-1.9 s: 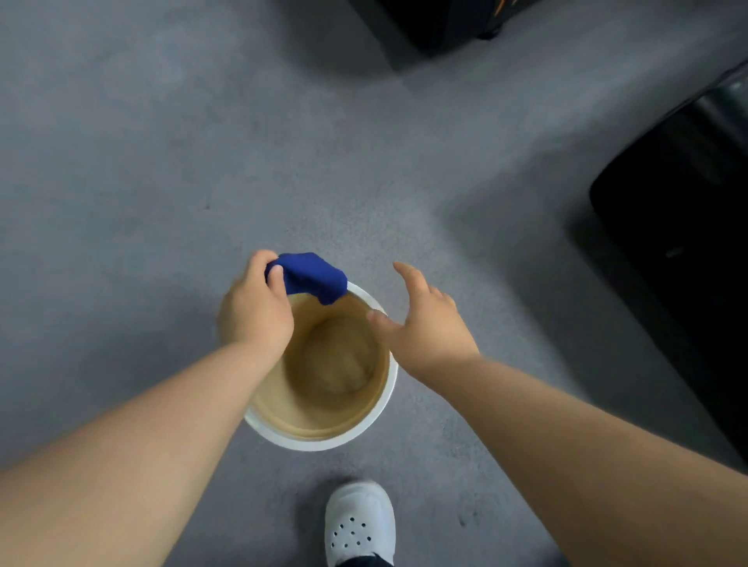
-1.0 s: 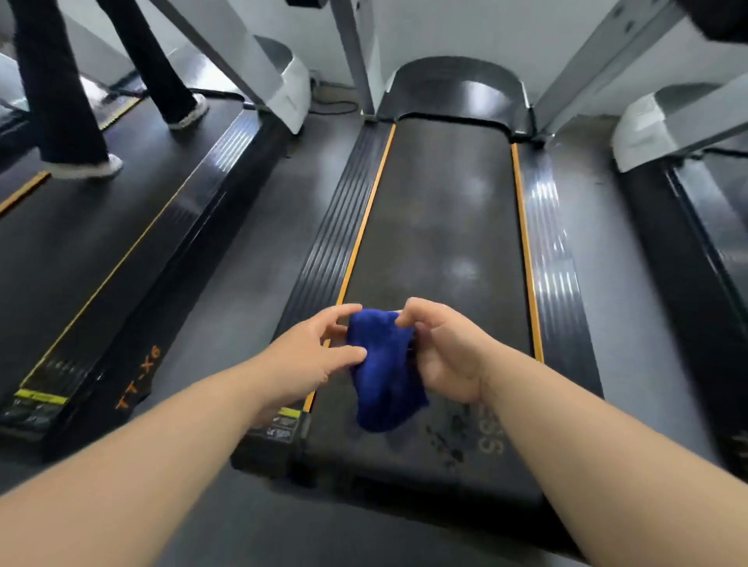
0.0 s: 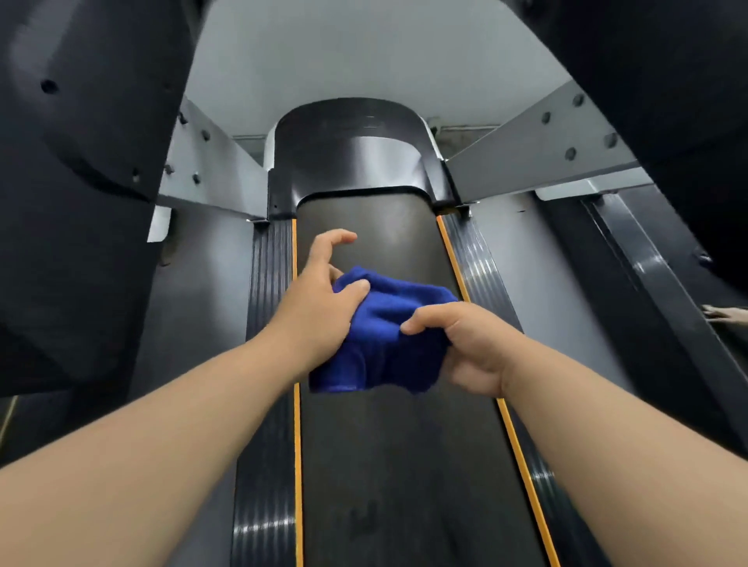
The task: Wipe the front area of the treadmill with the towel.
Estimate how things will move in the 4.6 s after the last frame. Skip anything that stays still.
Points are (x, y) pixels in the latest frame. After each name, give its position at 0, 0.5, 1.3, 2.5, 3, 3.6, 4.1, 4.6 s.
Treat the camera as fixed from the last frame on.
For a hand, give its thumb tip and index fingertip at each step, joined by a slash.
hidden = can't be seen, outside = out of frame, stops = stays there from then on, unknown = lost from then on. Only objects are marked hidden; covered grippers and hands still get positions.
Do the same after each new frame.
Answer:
blue towel: (383, 333) (417, 198) (350, 197) (312, 203) (313, 204) (311, 218) (309, 213) (320, 199)
left hand: (364, 280)/(358, 236) (391, 175)/(387, 136) (320, 191)/(320, 189) (311, 248)/(285, 217) stops
right hand: (400, 334)/(386, 313) (412, 187)/(405, 192) (348, 196)/(349, 194) (318, 208)/(307, 205) (315, 210)/(305, 205) (314, 230)/(299, 228) (317, 216)/(302, 215) (323, 207)/(310, 200)

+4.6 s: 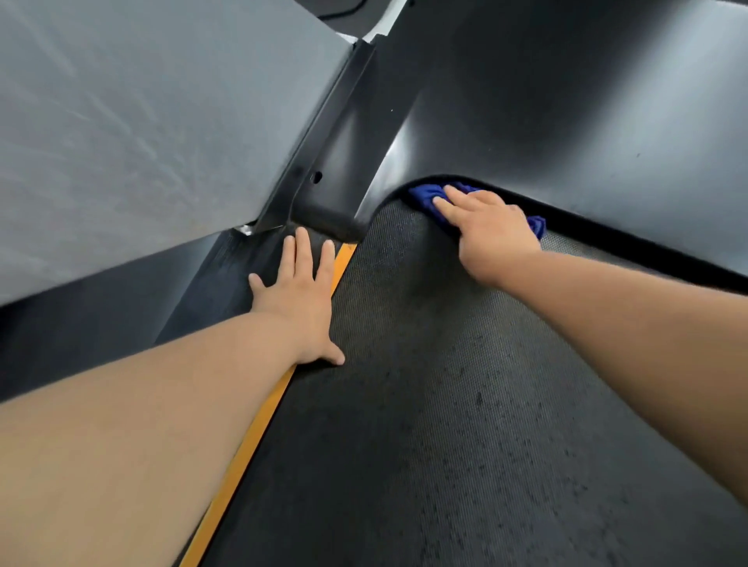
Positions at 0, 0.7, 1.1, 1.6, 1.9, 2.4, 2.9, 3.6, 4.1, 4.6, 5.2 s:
blue towel: (467, 206) (411, 275) (445, 280) (487, 263) (485, 281) (479, 291) (534, 277) (679, 305) (627, 309) (590, 314) (463, 233)
left hand: (345, 361)/(326, 239) (341, 349)/(326, 235) (409, 369)/(387, 264) (399, 358)/(397, 259) (401, 357)/(395, 258) (399, 357)/(395, 258) (408, 361)/(411, 264) (433, 383)/(439, 276) (444, 374)/(444, 268) (521, 348)/(528, 253) (502, 264)/(478, 232)
right hand: (463, 234)/(435, 193) (433, 314)/(391, 284) (459, 338)/(423, 305) (509, 310)/(480, 278) (468, 323)/(448, 283) (467, 338)/(442, 297) (534, 328)/(502, 289) (634, 340)/(643, 300) (587, 356)/(581, 301) (633, 331)/(621, 281) (624, 387)/(683, 342)

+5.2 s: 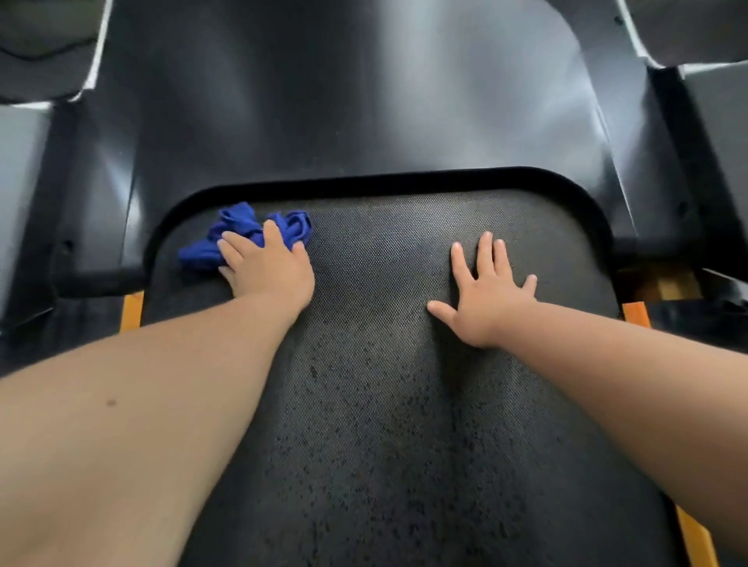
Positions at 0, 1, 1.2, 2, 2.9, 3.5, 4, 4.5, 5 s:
blue towel: (243, 234) (278, 210) (387, 225) (420, 227) (429, 276) (424, 312) (529, 298) (557, 273) (562, 221)
left hand: (291, 246)/(263, 227) (290, 233)/(272, 201) (374, 246)/(398, 213) (351, 330)/(323, 235) (343, 337)/(332, 231) (394, 352)/(379, 249) (414, 342)/(406, 238) stops
right hand: (425, 299)/(455, 241) (426, 304)/(448, 235) (428, 307)/(448, 235) (389, 267)/(380, 226) (422, 299)/(418, 279) (431, 325)/(423, 311) (538, 324)/(523, 317) (561, 290)/(550, 282) (563, 252)/(547, 230)

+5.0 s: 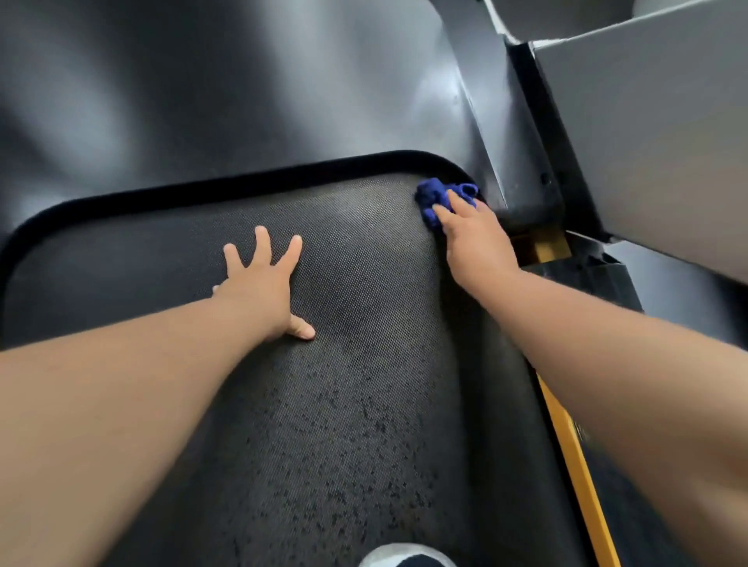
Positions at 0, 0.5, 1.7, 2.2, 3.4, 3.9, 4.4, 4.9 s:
blue towel: (445, 200) (439, 192) (408, 172) (406, 173) (398, 240) (468, 268) (437, 218) (467, 229)
left hand: (315, 336)/(299, 233) (315, 338)/(299, 235) (259, 336)/(237, 231) (258, 333)/(229, 235) (255, 334)/(226, 236) (482, 317)/(487, 237) (436, 245)/(450, 203) (449, 249)/(467, 220)
right hand: (450, 229)/(435, 210) (435, 232)/(427, 192) (406, 203)/(400, 181) (398, 208)/(395, 184) (419, 274)/(393, 238) (527, 322)/(556, 269) (516, 341)/(550, 283) (520, 354)/(551, 284)

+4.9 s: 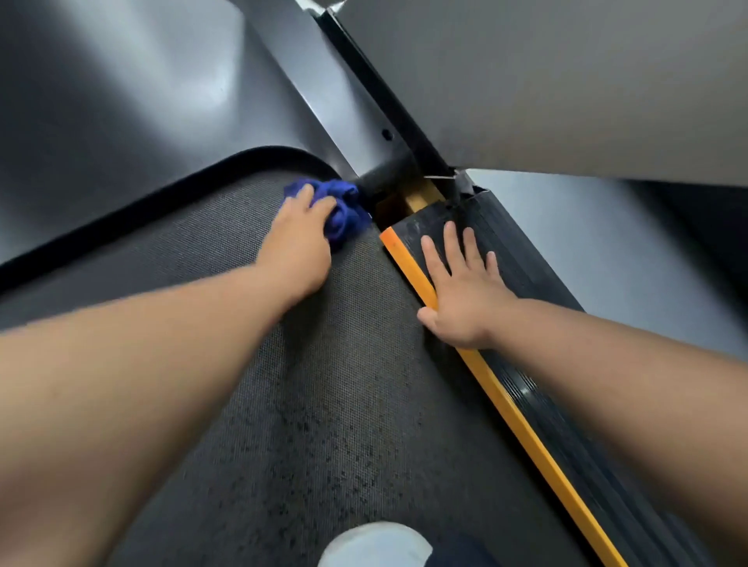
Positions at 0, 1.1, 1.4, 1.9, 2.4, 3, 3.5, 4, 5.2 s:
blue towel: (332, 208) (379, 277) (374, 308) (330, 339) (359, 280) (315, 377) (280, 388) (300, 314) (241, 313)
left hand: (320, 233)/(330, 199) (370, 310)/(386, 268) (293, 378)/(272, 313) (238, 444)/(205, 333) (238, 446)/(205, 333) (224, 441)/(202, 333) (215, 443)/(197, 338) (213, 443)/(197, 340) (168, 483)/(106, 382)
right hand: (417, 310)/(424, 233) (464, 359)/(460, 279) (365, 368)/(347, 303) (350, 380)/(339, 357) (375, 311)/(361, 284) (334, 395)/(312, 388) (299, 404)/(278, 390) (321, 327)/(313, 312) (244, 319)/(242, 318)

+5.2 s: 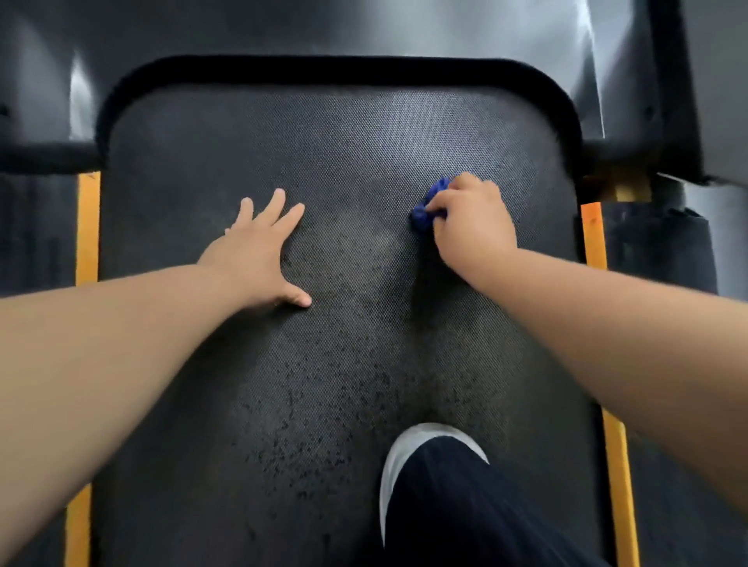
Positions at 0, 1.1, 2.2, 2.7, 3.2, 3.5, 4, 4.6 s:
blue towel: (432, 205) (375, 292) (364, 275) (356, 256) (348, 232) (329, 302) (324, 222) (314, 266)
left hand: (313, 306)/(300, 200) (301, 302)/(275, 198) (302, 299)/(276, 197) (261, 312)/(255, 210) (259, 311)/(254, 210) (259, 309)/(254, 208) (359, 251)/(347, 187) (323, 299)/(327, 262)
right hand: (435, 211)/(426, 209) (378, 308)/(374, 294) (346, 260)/(345, 249) (341, 222)/(336, 213) (331, 198)/(327, 191) (310, 294)/(299, 284) (405, 229)/(385, 185) (400, 248)/(383, 202)

